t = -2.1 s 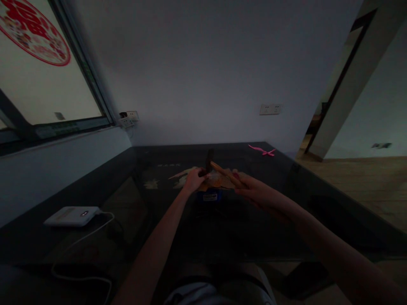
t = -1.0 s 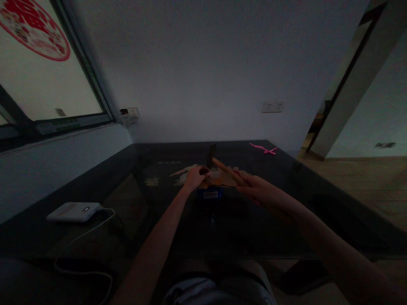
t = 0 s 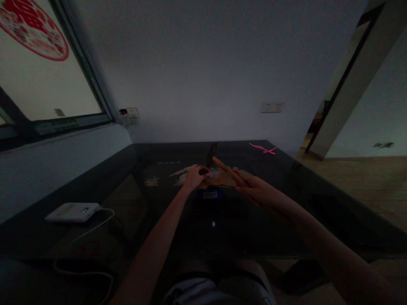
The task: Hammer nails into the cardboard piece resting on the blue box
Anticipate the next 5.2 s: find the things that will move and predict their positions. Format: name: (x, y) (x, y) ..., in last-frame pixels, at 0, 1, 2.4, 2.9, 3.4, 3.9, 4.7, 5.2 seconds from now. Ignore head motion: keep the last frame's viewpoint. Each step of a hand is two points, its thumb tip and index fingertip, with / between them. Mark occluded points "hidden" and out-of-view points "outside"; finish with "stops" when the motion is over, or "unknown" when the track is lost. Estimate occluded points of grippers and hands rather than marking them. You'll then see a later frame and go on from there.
wooden-handled hammer: (230, 172) (230, 173) (228, 174) (229, 175) (231, 175) (238, 174) (240, 177) (243, 178)
left hand: (209, 175)/(209, 172) (206, 174)/(206, 171) (208, 173)/(208, 172) (208, 174)/(208, 172) (207, 174)/(208, 172) (208, 174)/(208, 169) (208, 181)/(210, 179) (226, 214)/(226, 210)
right hand: (236, 189)/(234, 188) (236, 189)/(231, 181) (234, 190)/(230, 184) (235, 191)/(234, 189) (235, 191)/(237, 192) (237, 189)/(238, 190) (236, 195)/(240, 194) (238, 195)/(241, 194)

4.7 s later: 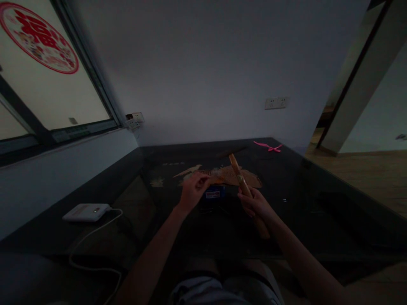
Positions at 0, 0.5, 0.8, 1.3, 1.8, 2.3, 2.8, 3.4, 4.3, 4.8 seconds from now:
wooden-handled hammer: (240, 176) (243, 177) (245, 176) (246, 176) (244, 177) (243, 178) (232, 168) (231, 172) (232, 172) (233, 170)
small metal nail: hidden hidden hidden (210, 166) (212, 170) (213, 172) stops
left hand: (208, 181)/(211, 179) (228, 213)/(228, 210) (229, 212)/(232, 210) (210, 165)/(210, 164) (212, 168)/(211, 167) (213, 171)/(212, 169) (212, 173)/(213, 171) stops
right hand: (236, 194)/(241, 193) (239, 194)/(242, 193) (240, 193)/(244, 192) (241, 192)/(245, 192) (240, 193)/(243, 192) (239, 193)/(243, 193) (234, 186)/(235, 183) (237, 189)/(236, 185) stops

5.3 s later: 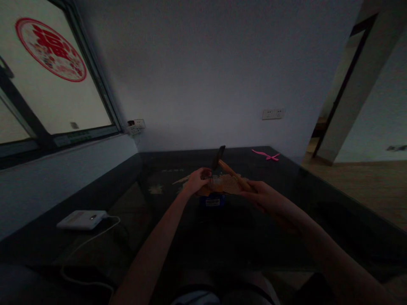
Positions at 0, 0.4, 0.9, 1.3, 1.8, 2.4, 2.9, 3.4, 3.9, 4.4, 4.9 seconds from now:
wooden-handled hammer: (235, 175) (230, 180) (230, 180) (230, 179) (229, 183) (229, 183) (231, 180) (234, 179) (232, 182) (233, 183) (235, 180)
left hand: (211, 181)/(211, 172) (210, 182)/(209, 179) (210, 181)/(210, 179) (211, 181)/(211, 180) (211, 181)/(210, 180) (210, 182)/(211, 181) (210, 182)/(210, 181) (211, 181)/(211, 178) (212, 181)/(212, 179) stops
right hand: (240, 194)/(240, 193) (234, 198)/(232, 194) (235, 197)/(233, 195) (235, 197)/(236, 196) (234, 200)/(236, 201) (234, 199)/(233, 197) (235, 198)/(237, 199) (238, 197)/(233, 189) (238, 199)/(235, 193) (238, 199)/(238, 198) (237, 199)/(239, 198)

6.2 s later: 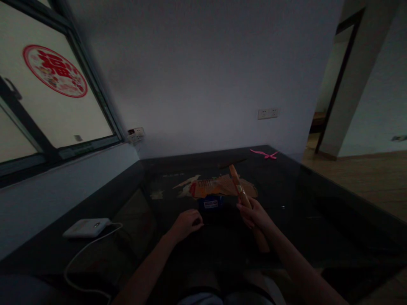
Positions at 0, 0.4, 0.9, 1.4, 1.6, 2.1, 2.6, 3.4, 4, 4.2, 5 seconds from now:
wooden-handled hammer: (239, 187) (242, 187) (242, 187) (240, 188) (240, 188) (240, 189) (240, 189) (239, 188) (232, 181) (229, 176) (228, 173)
left hand: (202, 225)/(202, 224) (202, 226)/(203, 225) (199, 221)/(200, 221) (200, 217)/(202, 216) (199, 215)/(203, 215) (201, 220)/(205, 218) (204, 223)/(207, 221) (213, 180)/(212, 179) stops
right hand: (236, 205)/(241, 204) (239, 203)/(243, 202) (238, 203)/(242, 203) (237, 204)/(241, 203) (237, 204)/(241, 203) (237, 204)/(241, 203) (236, 204)/(241, 203) (236, 203)/(241, 202) (232, 197)/(236, 197) (233, 191)/(234, 190) (233, 190)/(237, 190)

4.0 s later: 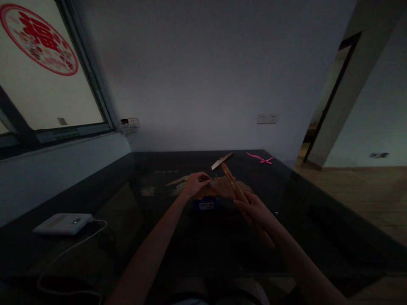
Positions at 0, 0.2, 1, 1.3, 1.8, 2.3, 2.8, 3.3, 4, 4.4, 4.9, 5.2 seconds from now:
wooden-handled hammer: (233, 184) (231, 178) (230, 175) (230, 181) (231, 180) (232, 178) (232, 178) (230, 182) (231, 180) (230, 181) (230, 179) (230, 183)
right hand: (233, 201)/(235, 200) (235, 194)/(235, 194) (235, 193)/(238, 194) (235, 198)/(235, 197) (236, 197)/(235, 195) (237, 196)/(235, 194) (237, 196)/(234, 193) (237, 199)/(234, 197) (237, 198)/(232, 192) (238, 199)/(233, 195) (236, 197)/(230, 192) (237, 201)/(232, 196)

